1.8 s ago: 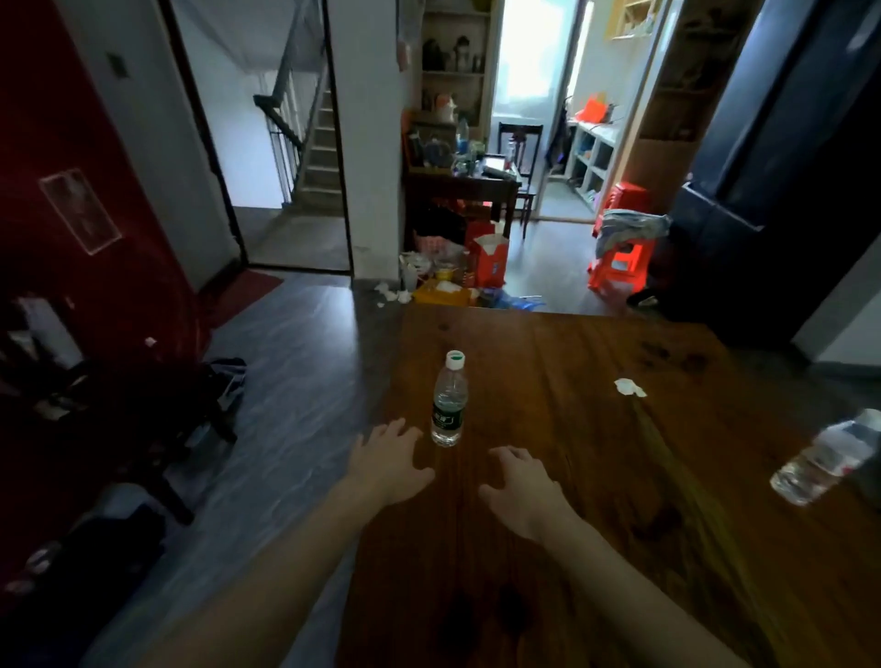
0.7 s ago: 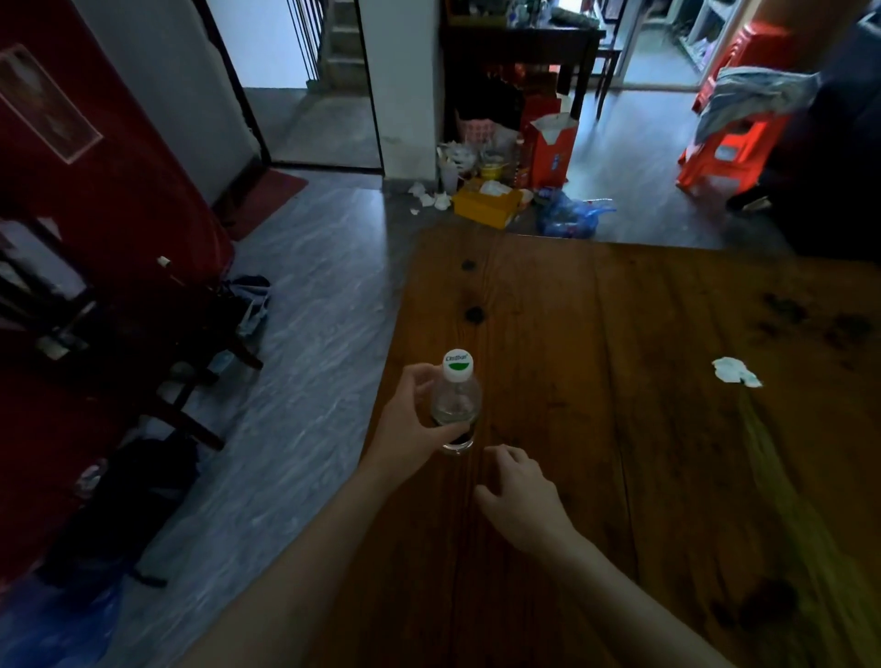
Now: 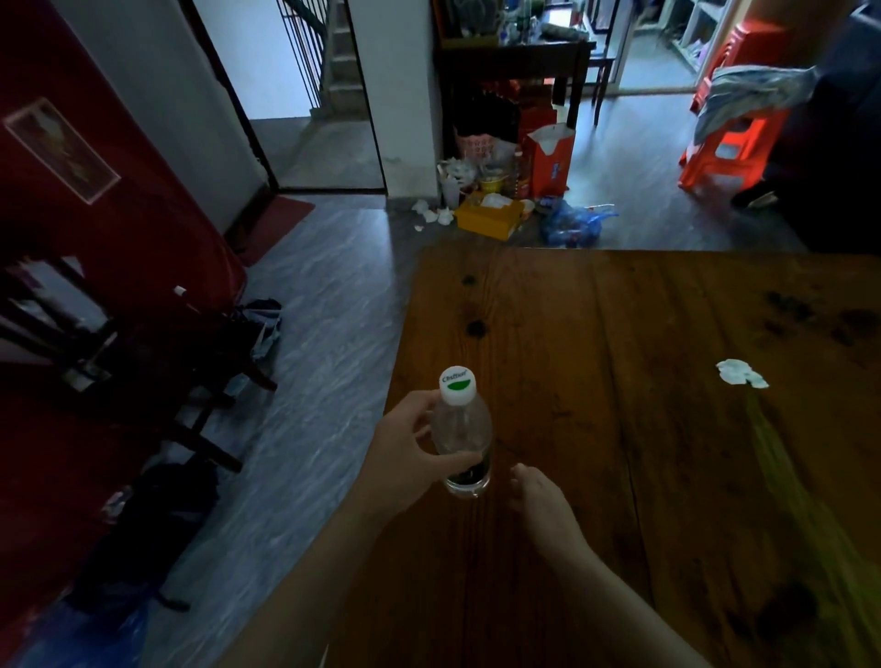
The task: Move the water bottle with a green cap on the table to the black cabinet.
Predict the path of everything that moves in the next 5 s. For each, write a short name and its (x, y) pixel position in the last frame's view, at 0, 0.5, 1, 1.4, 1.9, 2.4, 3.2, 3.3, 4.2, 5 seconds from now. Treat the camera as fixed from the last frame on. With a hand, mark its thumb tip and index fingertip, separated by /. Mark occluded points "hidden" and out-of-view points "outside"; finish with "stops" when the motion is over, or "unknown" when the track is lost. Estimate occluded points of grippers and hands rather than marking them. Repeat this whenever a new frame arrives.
water bottle with green-and-white cap and dark green label: (463, 432) (440, 449) (348, 560) outside hidden hidden hidden hidden hidden hidden
left hand: (475, 455)/(456, 395) (458, 481)/(439, 403) (364, 633)/(332, 510) outside unknown
right hand: (518, 465)/(504, 468) (529, 474)/(475, 497) (480, 533)/(410, 571) outside outside unknown

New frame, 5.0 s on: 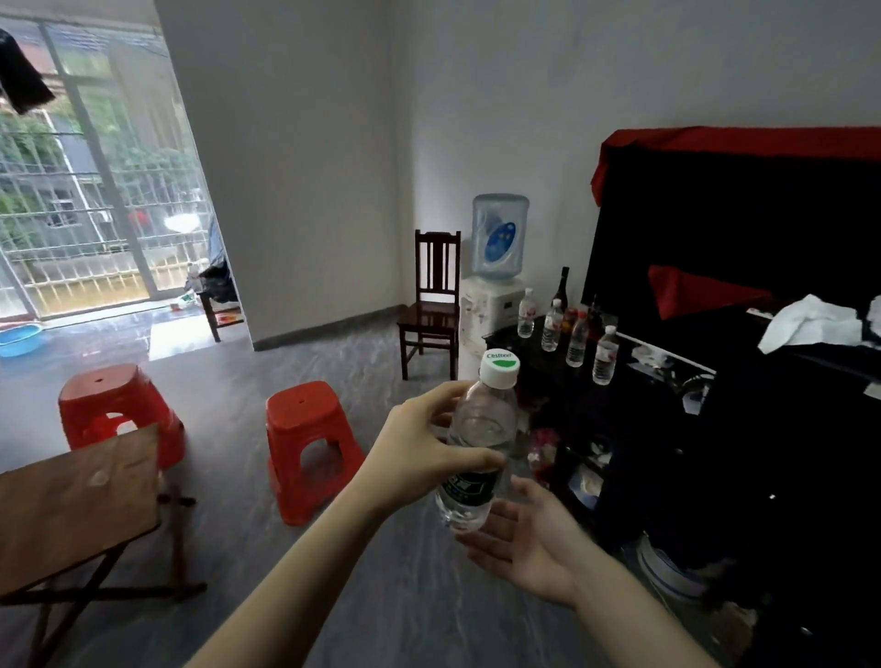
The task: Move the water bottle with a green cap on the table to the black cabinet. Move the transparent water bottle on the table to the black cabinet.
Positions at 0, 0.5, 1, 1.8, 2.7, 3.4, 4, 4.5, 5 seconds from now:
water bottle with green-and-white cap and dark green label: (479, 443) (487, 340) (506, 280) (498, 264) (527, 300) (535, 319) stops
left hand: (500, 459)/(492, 389) (497, 358)/(497, 320) (512, 294)/(511, 268) (502, 276)/(504, 261) (526, 309)/(532, 300) (534, 325)/(541, 321) (529, 298)/(543, 289) (549, 271)/(560, 258) (550, 283)/(560, 268)
right hand: (506, 481)/(474, 510) (507, 389)/(485, 408) (519, 325)/(501, 340) (511, 301)/(496, 312) (535, 335)/(520, 340) (546, 346)/(534, 350) (552, 312)/(545, 319) (561, 266)/(574, 268) (565, 278)/(585, 270)

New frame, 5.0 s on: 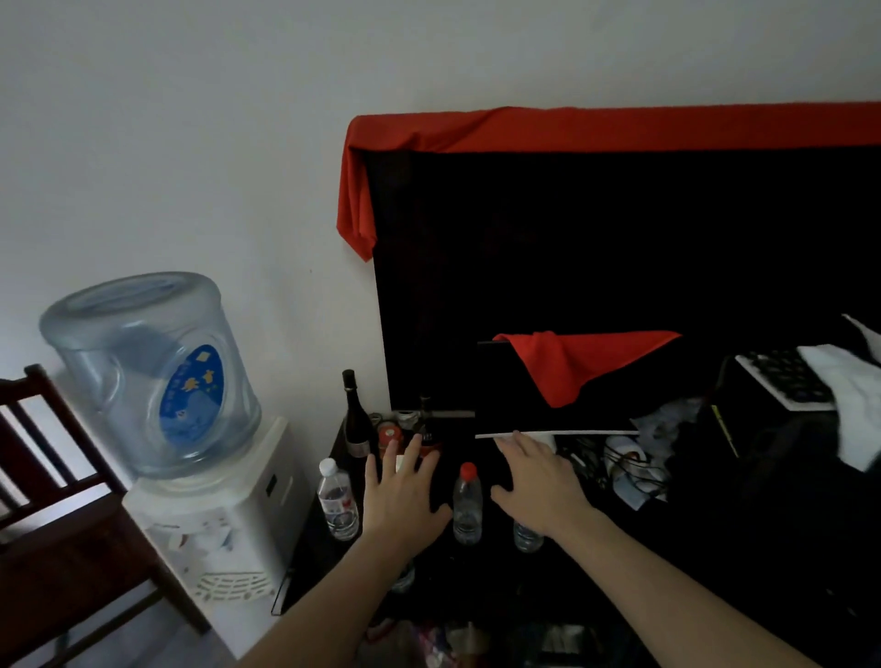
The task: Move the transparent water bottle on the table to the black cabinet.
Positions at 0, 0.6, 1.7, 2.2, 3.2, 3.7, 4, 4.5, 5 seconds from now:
left hand: (448, 501)/(435, 444) (515, 572)/(510, 475) unknown
right hand: (488, 481)/(497, 432) (612, 598)/(650, 508) unknown

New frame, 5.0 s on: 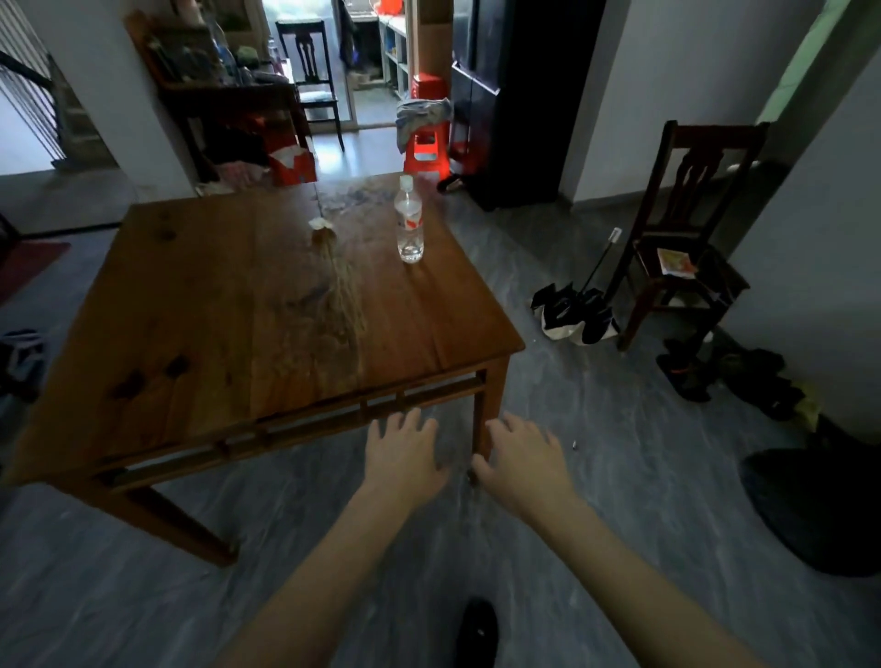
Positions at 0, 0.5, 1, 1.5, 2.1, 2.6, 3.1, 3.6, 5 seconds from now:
clear water bottle with white cap and red label: (409, 222) (409, 222) (409, 222) (409, 222) (408, 214) (403, 169) (399, 163) (347, 170) outside
left hand: (450, 462)/(437, 421) (442, 339)/(430, 326) (415, 272)/(405, 260) (406, 254)/(395, 247) (421, 222)/(405, 205) (415, 178)/(398, 160) (414, 172)/(394, 153) (368, 181)/(341, 154) outside
right hand: (472, 454)/(486, 427) (451, 341)/(457, 338) (427, 263)/(436, 255) (422, 243)/(432, 238) (424, 249)/(432, 246) (425, 211)/(410, 224) (421, 201)/(402, 216) unknown

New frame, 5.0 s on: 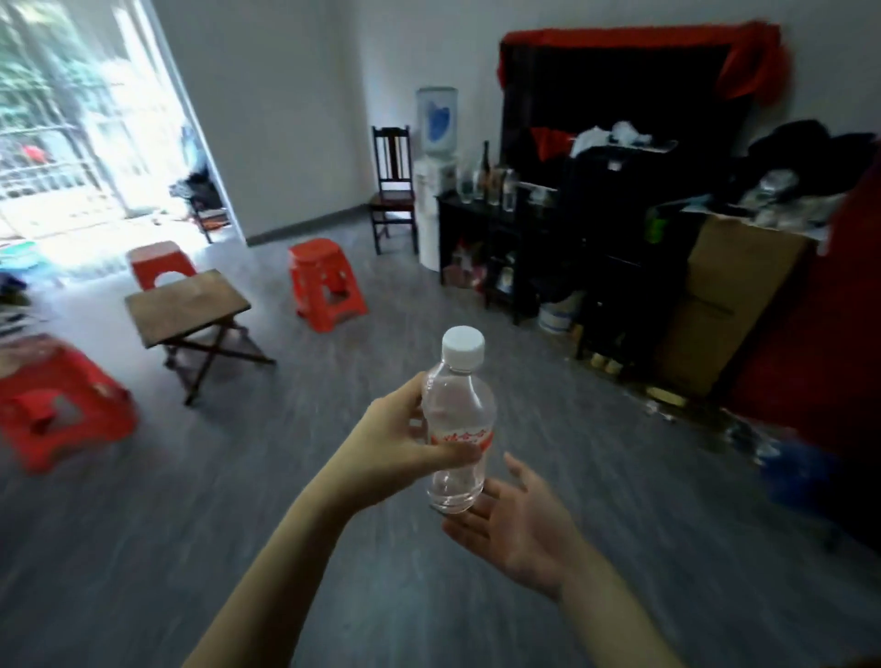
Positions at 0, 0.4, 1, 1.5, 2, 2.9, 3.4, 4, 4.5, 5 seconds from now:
clear water bottle with white cap and red label: (458, 421) (388, 362) (343, 247) (395, 200) (423, 166) (434, 145) (460, 132) (467, 135) (475, 139) (478, 158)
left hand: (475, 452)/(468, 392) (406, 381)/(396, 334) (355, 257)/(342, 233) (405, 206)/(396, 188) (432, 170)/(424, 158) (438, 149)/(435, 138) (463, 135)/(461, 127) (467, 139)/(467, 133) (474, 141)/(477, 135) (477, 160)/(481, 155)
right hand: (499, 457)/(450, 484) (432, 404)/(393, 429) (386, 290)/(358, 314) (421, 238)/(400, 258) (445, 202)/(427, 219) (451, 169)/(437, 182) (477, 154)/(462, 164) (479, 158)/(465, 166) (484, 163)/(473, 169) (487, 181)/(477, 184)

